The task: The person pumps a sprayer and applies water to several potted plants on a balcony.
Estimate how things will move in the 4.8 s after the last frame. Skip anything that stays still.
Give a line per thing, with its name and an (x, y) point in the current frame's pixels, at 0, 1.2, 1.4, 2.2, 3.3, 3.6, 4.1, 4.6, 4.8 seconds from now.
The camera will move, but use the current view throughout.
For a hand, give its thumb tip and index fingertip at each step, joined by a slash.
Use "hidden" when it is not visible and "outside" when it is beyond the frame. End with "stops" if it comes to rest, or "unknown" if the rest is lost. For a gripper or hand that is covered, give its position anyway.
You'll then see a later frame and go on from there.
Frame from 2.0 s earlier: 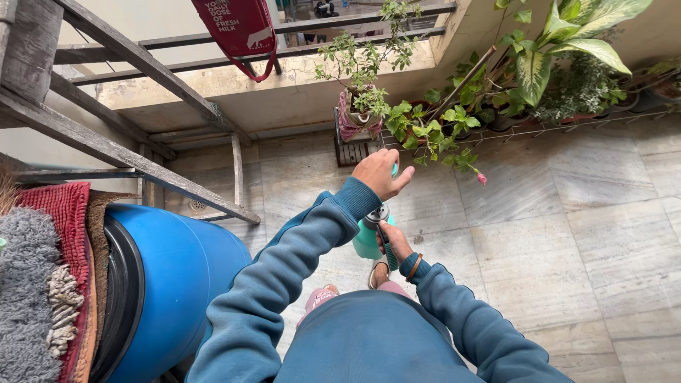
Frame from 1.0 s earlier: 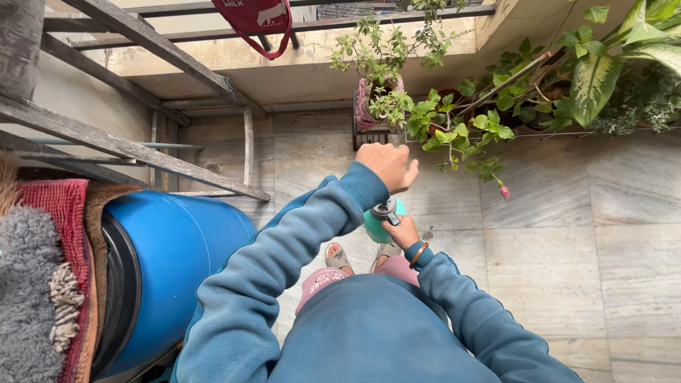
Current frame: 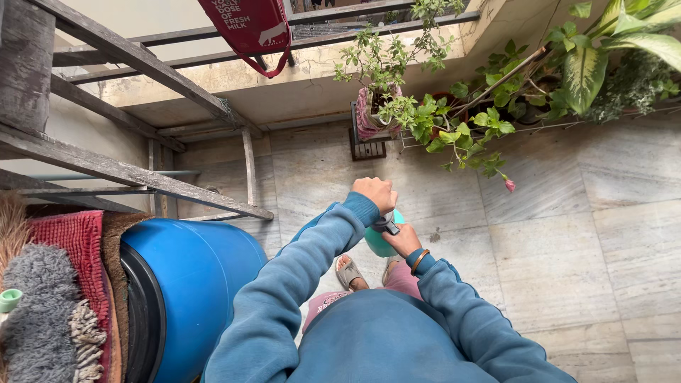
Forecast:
turquoise pump sprayer: (383, 231) (392, 236) (392, 237) (406, 226) (405, 223) (396, 226) (389, 230) (386, 243) (388, 223)
left hand: (394, 187)/(385, 189) (417, 193)/(405, 197) (427, 179)/(415, 184) (414, 193)/(407, 194) (418, 201)/(410, 205) (425, 169)/(412, 175) (415, 178)/(405, 184) (405, 197)/(396, 200) (389, 196)/(380, 200)
right hand: (384, 234)/(389, 238) (395, 237)/(398, 243) (394, 236)/(399, 243) (396, 231)/(400, 236) (392, 234)/(396, 240) (394, 233)/(400, 239) (391, 238)/(396, 244) (381, 247)/(385, 255) (369, 233)/(372, 239)

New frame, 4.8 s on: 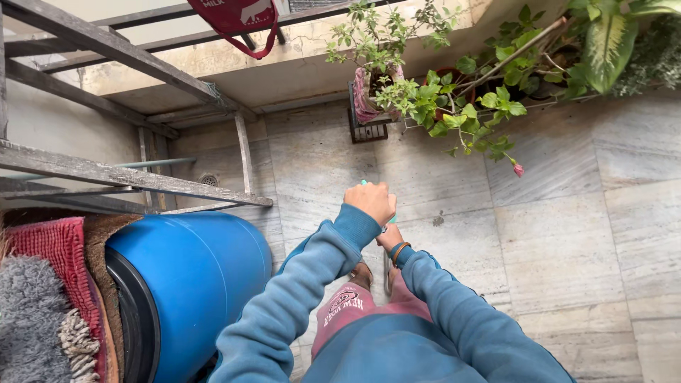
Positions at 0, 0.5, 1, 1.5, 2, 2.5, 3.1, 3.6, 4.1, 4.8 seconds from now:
turquoise pump sprayer: (388, 221) (352, 180) (353, 182) (355, 185) (358, 187) (353, 176) (348, 179) (349, 174) (346, 165) (350, 169)
left hand: (389, 196)/(380, 199) (365, 171)/(361, 176) (362, 177)/(358, 181) (354, 174)/(352, 178) (360, 170)/(357, 174) (351, 155)/(349, 159) (346, 148)/(343, 152) (346, 147)/(344, 152) (340, 145)/(339, 150) (346, 154)/(344, 157)
right hand: (369, 229)/(373, 235) (354, 199)/(355, 196) (350, 202)/(351, 198) (350, 199)/(352, 199) (350, 194)/(351, 194) (345, 182)/(347, 180) (344, 185)/(347, 186) (345, 183)/(346, 184) (340, 174)/(342, 175) (343, 177)/(345, 177)

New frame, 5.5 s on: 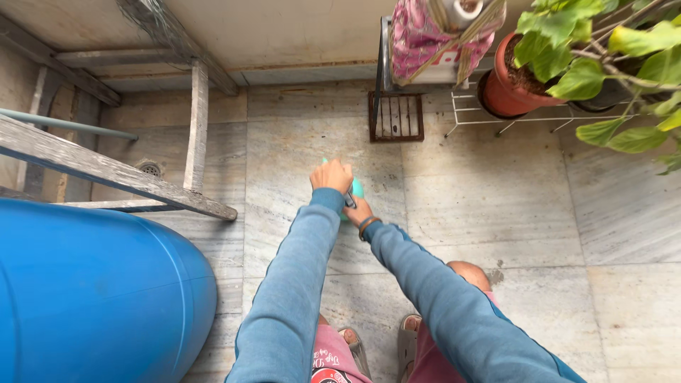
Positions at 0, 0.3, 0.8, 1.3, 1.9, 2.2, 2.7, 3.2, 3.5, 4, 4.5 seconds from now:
turquoise pump sprayer: (350, 193) (368, 221) (487, 184) (560, 65) (566, 36) (580, 56) (497, 98) (375, 70) (324, 30) (341, 18) (347, 23)
left hand: (345, 164)/(339, 166) (361, 176)/(349, 183) (507, 112)/(483, 116) (568, 92)/(566, 106) (607, 76)/(568, 80) (611, 84)/(575, 91) (524, 69)/(505, 120) (399, 49)/(404, 109) (345, 14)/(338, 75) (341, 2)/(344, 66) (358, 9)/(355, 70)
right hand: (340, 206)/(340, 200) (356, 236)/(360, 241) (494, 199)/(475, 235) (629, 26)/(606, 80) outside/(622, 28) outside/(641, 52) (534, 95)/(494, 118) (405, 102)/(398, 119) (458, 77)/(434, 111) (497, 111)/(475, 136) (514, 52)/(499, 59)

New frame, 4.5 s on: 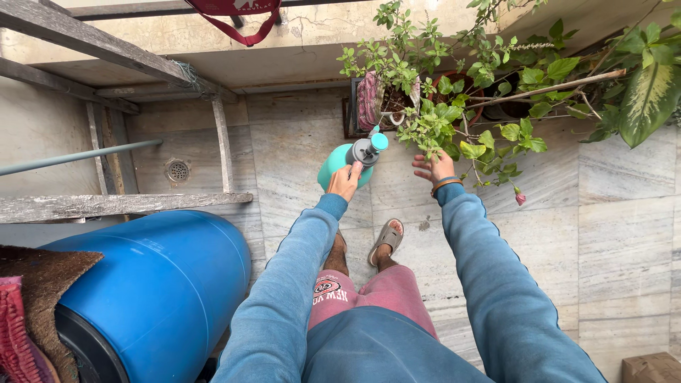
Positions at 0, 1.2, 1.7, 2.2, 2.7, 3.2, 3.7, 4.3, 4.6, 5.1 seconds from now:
turquoise pump sprayer: (352, 161) (368, 183) (363, 168) (365, 162) (359, 162) (361, 162) (367, 162) (363, 166) (368, 166) (362, 172)
left hand: (359, 163)/(356, 178) (364, 178)/(369, 197) (359, 162)/(362, 182) (362, 153)/(361, 175) (354, 153)/(357, 175) (357, 153)/(361, 174) (366, 153)/(362, 175) (364, 158)/(359, 179) (369, 156)/(364, 178) (364, 163)/(359, 182)
right hand: (431, 151)/(426, 150) (413, 139)/(429, 96) (412, 154)/(408, 130) (430, 156)/(419, 132) (422, 156)/(409, 128) (420, 159)/(406, 132) (418, 161)/(403, 136) (423, 149)/(417, 127) (441, 129)/(436, 110) (446, 114)/(445, 95)

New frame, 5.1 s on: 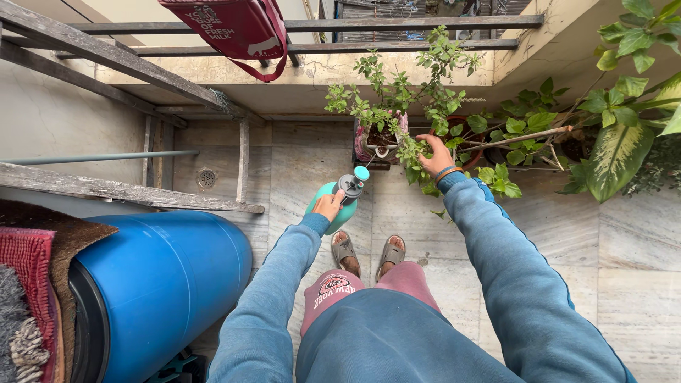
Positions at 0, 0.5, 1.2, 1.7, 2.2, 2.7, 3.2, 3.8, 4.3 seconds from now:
turquoise pump sprayer: (340, 198) (343, 198) (335, 194) (344, 189) (358, 212) (400, 210) (433, 198) (439, 180) (443, 181)
left hand: (341, 190)/(339, 207) (344, 190)/(341, 208) (336, 186)/(335, 205) (345, 182)/(344, 199) (353, 209)/(361, 224) (411, 219)/(413, 220) (434, 212)/(426, 209) (384, 262)/(371, 259) (387, 245)/(373, 242)
right hand: (419, 155)/(419, 138) (421, 152)/(423, 133) (418, 155)/(418, 137) (397, 177)/(395, 159) (396, 176)/(415, 151) (409, 208)/(404, 220) (433, 193)/(435, 209) (436, 174)/(440, 188) (440, 174)/(443, 189)

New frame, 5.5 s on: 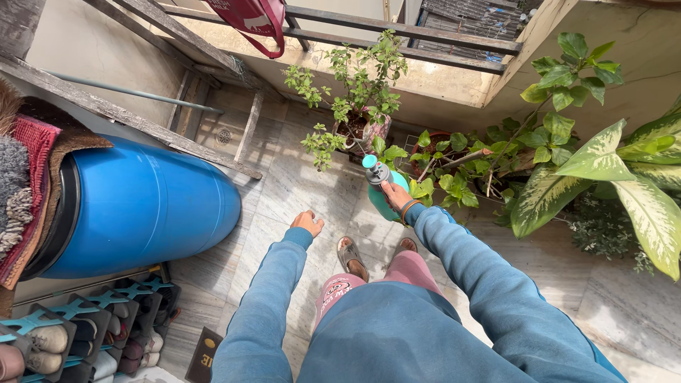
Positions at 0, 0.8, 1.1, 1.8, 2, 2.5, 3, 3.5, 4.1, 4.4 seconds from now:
turquoise pump sprayer: (384, 186) (386, 193) (388, 194) (370, 207) (361, 210) (349, 223) (370, 250) (417, 278) (475, 303) (475, 296)
left hand: (319, 222)/(311, 216) (318, 222)/(310, 216) (319, 221)/(310, 215) (316, 212)/(310, 207) (326, 218)/(322, 215) (349, 221)/(352, 238) (369, 248)/(376, 260) (423, 282)/(423, 288) (480, 304)/(482, 310) (478, 300)/(481, 306)
right hand: (382, 181)/(386, 196) (384, 187)/(387, 203) (385, 187)/(388, 202) (374, 197)/(372, 213) (365, 201)/(362, 216) (356, 222)/(345, 237) (372, 257)/(361, 260) (461, 299)/(451, 303) (534, 367)/(519, 367) (535, 341)/(521, 339)

